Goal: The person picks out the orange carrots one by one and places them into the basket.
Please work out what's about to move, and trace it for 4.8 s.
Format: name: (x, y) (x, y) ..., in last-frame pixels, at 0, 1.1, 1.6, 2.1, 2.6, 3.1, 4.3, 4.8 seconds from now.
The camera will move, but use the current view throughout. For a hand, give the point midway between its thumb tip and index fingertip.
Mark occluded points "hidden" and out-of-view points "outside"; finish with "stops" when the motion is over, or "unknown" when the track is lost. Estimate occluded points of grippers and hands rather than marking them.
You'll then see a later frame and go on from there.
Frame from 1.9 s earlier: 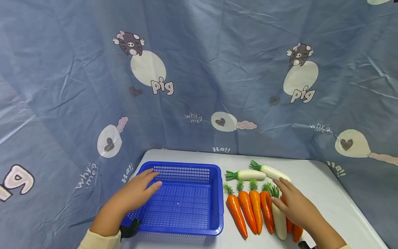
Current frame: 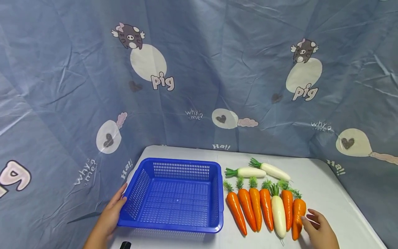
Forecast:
orange carrot with green top: (298, 217) (298, 217) (297, 215) (297, 215) (298, 215) (300, 215) (291, 205) (281, 197)
right hand: (300, 211) (297, 206) (296, 207) (295, 207) (299, 210) (302, 212) (293, 197) (283, 191)

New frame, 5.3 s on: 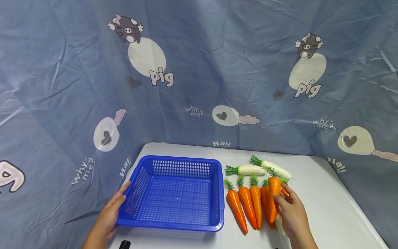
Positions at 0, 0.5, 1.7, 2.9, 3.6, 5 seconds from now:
orange carrot with green top: (274, 198) (262, 195) (240, 190) (222, 189) (208, 192) (190, 184)
right hand: (273, 187) (260, 185) (240, 180) (220, 179) (206, 181) (188, 171)

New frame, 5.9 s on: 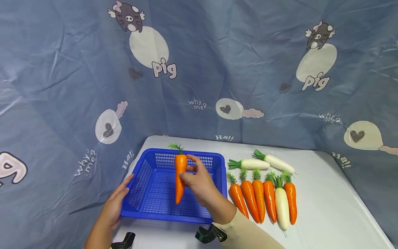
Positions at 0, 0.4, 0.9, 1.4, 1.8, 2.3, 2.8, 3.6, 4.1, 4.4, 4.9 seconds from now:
orange carrot with green top: (180, 177) (175, 178) (169, 177) (164, 179) (164, 181) (159, 182) (158, 181) (151, 191) stops
right hand: (178, 164) (173, 165) (167, 166) (162, 168) (161, 170) (158, 172) (157, 171) (157, 173) (158, 176) (161, 179) (169, 181)

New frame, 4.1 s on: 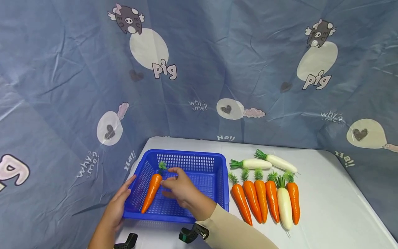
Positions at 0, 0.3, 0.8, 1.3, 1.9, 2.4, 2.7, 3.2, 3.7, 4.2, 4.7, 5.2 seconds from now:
right hand: (160, 177) (163, 180) (170, 182) (178, 185) (192, 183) (201, 187) (211, 187) (226, 186) (233, 190) (242, 192) (253, 191) (262, 190)

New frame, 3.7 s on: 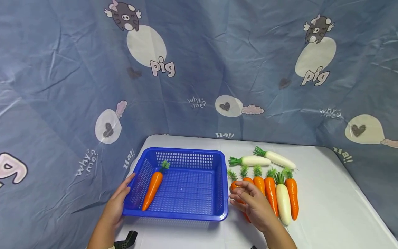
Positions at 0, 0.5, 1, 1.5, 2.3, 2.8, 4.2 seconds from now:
right hand: (232, 187) (241, 189) (252, 188) (261, 187) (272, 186) (279, 186) (296, 190)

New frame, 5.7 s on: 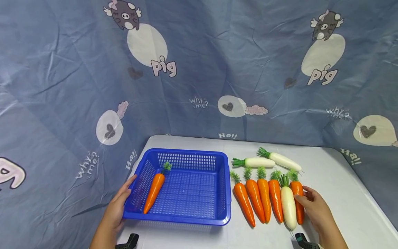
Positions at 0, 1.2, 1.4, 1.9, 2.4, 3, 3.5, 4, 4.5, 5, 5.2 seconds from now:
orange carrot with green top: (298, 201) (300, 202) (301, 202) (301, 202) (298, 202) (294, 201) (291, 199) (286, 199) (280, 199) (275, 200) (273, 200)
right hand: (295, 189) (298, 191) (299, 190) (297, 189) (295, 189) (292, 187) (290, 186) (284, 186) (278, 187) (273, 188) (272, 187)

